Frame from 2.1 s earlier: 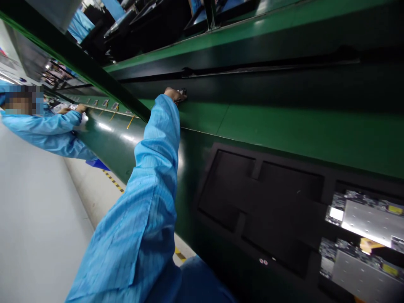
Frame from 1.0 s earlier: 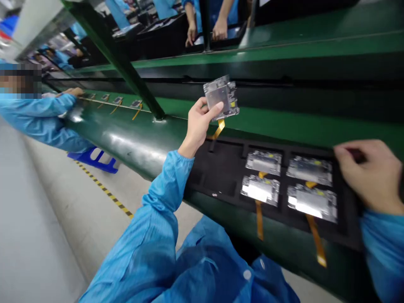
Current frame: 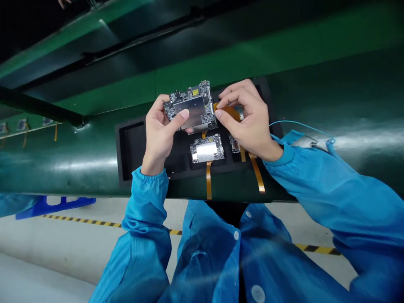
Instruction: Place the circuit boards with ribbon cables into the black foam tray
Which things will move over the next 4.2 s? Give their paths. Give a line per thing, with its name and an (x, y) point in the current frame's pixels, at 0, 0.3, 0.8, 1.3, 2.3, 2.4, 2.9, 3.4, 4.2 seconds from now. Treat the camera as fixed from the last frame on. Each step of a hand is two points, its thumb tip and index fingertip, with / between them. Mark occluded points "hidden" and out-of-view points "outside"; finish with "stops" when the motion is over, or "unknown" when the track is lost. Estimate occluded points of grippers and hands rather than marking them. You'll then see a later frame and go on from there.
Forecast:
circuit board with orange ribbon cable: (190, 108) (189, 108) (192, 105) (197, 109) (197, 112) (198, 112) (202, 106) (199, 110) (153, 120)
left hand: (191, 111)/(178, 106) (192, 113)/(177, 106) (194, 110)/(174, 106) (195, 118)/(177, 111) (200, 115)/(184, 111) (200, 115)/(185, 111) (200, 117)/(191, 110) (198, 119)/(192, 112) (154, 124)/(145, 121)
right hand: (210, 113)/(220, 111) (210, 114)/(216, 112) (207, 116)/(222, 104) (207, 116)/(219, 110) (207, 117)/(219, 119) (207, 117)/(219, 119) (211, 111)/(224, 116) (205, 112)/(223, 118) (216, 97)/(225, 110)

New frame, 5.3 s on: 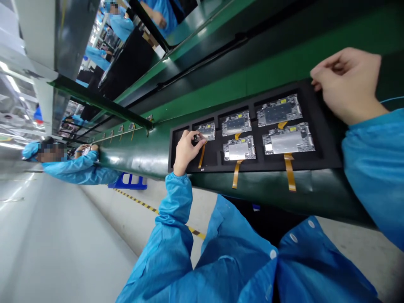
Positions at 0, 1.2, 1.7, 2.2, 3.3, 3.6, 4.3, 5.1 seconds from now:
circuit board with orange ribbon cable: (150, 120) hidden hidden (222, 71) (222, 99) (222, 97) (230, 103) (232, 107)
left hand: (202, 142)/(201, 137) (159, 119)/(156, 118) (170, 95)/(163, 96) (217, 73)/(216, 74) (220, 105)/(217, 103) (220, 106)/(214, 99) (230, 115)/(227, 106) (232, 117)/(230, 114)

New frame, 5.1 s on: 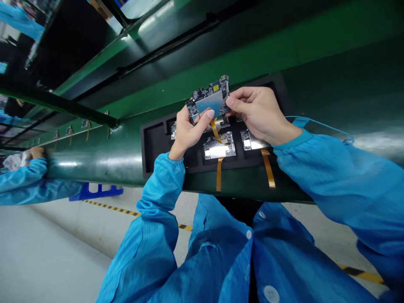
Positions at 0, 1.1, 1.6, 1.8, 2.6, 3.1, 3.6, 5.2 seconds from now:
circuit board with orange ribbon cable: (209, 101) (180, 150) (184, 153) (185, 155) (188, 153) (189, 155) (186, 152) (186, 152)
left hand: (210, 112)/(206, 109) (186, 154)/(176, 139) (182, 156)/(176, 146) (182, 158)/(175, 153) (185, 137)/(183, 141) (195, 163)/(194, 149) (150, 126)/(150, 123) unknown
right hand: (215, 96)/(227, 103) (213, 108)/(221, 110) (214, 111)/(221, 112) (213, 112)/(220, 114) (213, 113)/(221, 114) (220, 113)/(223, 114) (218, 117)/(222, 114) (220, 111)/(224, 117)

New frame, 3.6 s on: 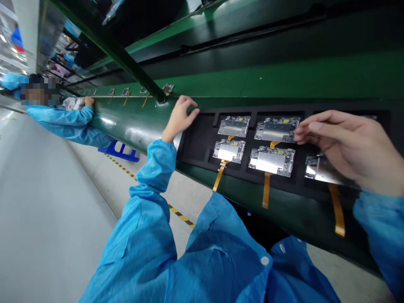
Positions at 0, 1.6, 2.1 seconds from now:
circuit board with orange ribbon cable: (168, 88) hidden (182, 85)
right hand: (296, 129)/(302, 127) (303, 123)/(299, 131) (303, 122)/(298, 133)

